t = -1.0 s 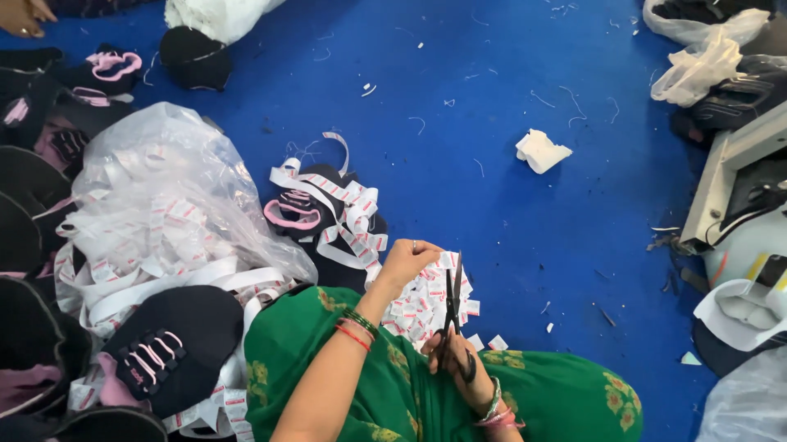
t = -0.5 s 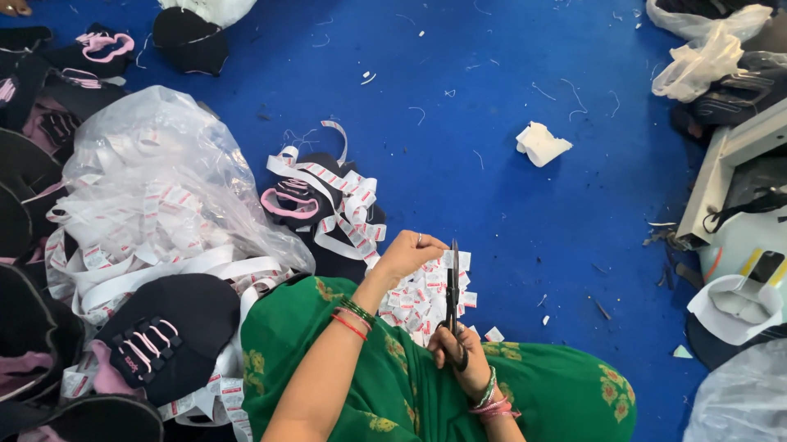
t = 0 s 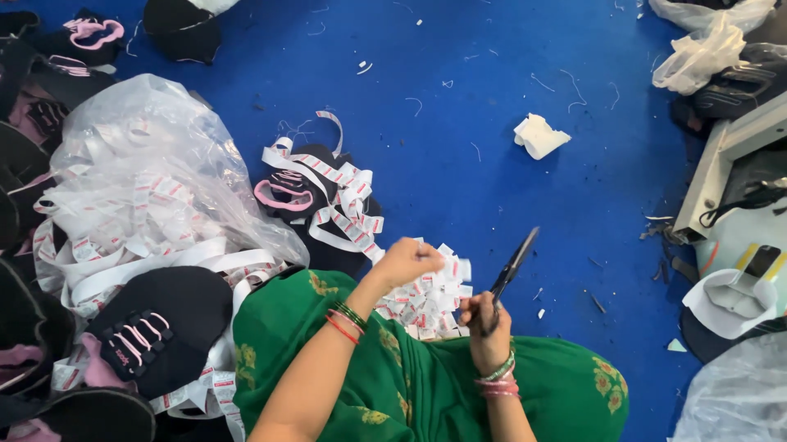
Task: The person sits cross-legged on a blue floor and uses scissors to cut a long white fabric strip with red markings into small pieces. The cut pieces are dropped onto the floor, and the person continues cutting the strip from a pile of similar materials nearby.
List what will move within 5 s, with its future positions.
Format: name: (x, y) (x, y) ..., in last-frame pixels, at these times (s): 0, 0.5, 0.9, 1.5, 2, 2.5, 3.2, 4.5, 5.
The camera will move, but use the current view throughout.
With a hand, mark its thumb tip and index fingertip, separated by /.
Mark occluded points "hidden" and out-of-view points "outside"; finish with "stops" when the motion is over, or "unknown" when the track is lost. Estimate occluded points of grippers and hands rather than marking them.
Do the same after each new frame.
black scissors: (502, 281) (442, 303) (470, 287) (450, 303) (477, 282) (450, 308) (501, 283) (449, 306) (503, 290)
left hand: (441, 264)/(440, 264) (433, 249)/(432, 246) (446, 281)/(447, 278) (440, 244)/(441, 243) (453, 286)/(454, 283) (435, 244)/(437, 242) (444, 287)/(436, 287) (440, 246)/(440, 243) (451, 292)/(450, 288)
right hand: (485, 297)/(472, 302) (437, 322)/(424, 331) (455, 309)/(443, 320) (453, 319)/(434, 327) (457, 305)/(450, 316) (459, 319)/(431, 330) (471, 298)/(465, 304) (439, 326)/(432, 339) (481, 305)/(476, 308)

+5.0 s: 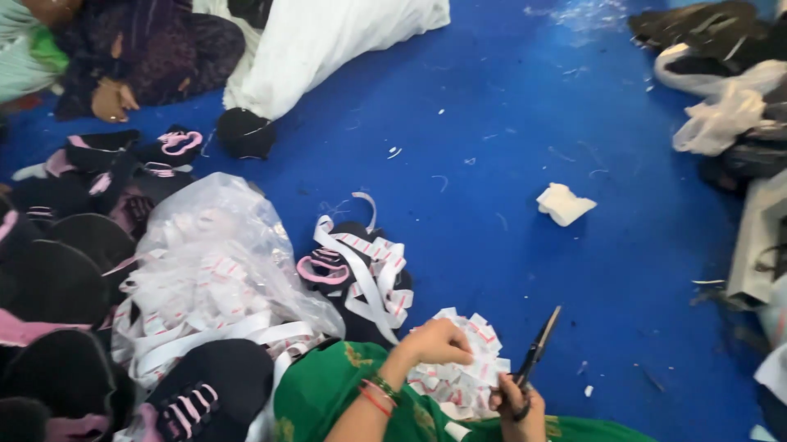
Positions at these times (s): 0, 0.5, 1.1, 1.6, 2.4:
black scissors: (531, 361) (514, 371) (476, 372) (485, 369) (473, 368)
long white fabric strip with red markings: (375, 277) (389, 285) (380, 274) (381, 275) (373, 273)
left hand: (471, 359)/(470, 355) (463, 308)/(464, 306) (465, 307)/(469, 307) (467, 311)/(468, 309) (459, 307)/(460, 306)
right hand: (508, 376)/(504, 380) (503, 381)/(489, 391) (476, 387)/(457, 397) (473, 389)/(471, 402) (470, 389)/(455, 397)

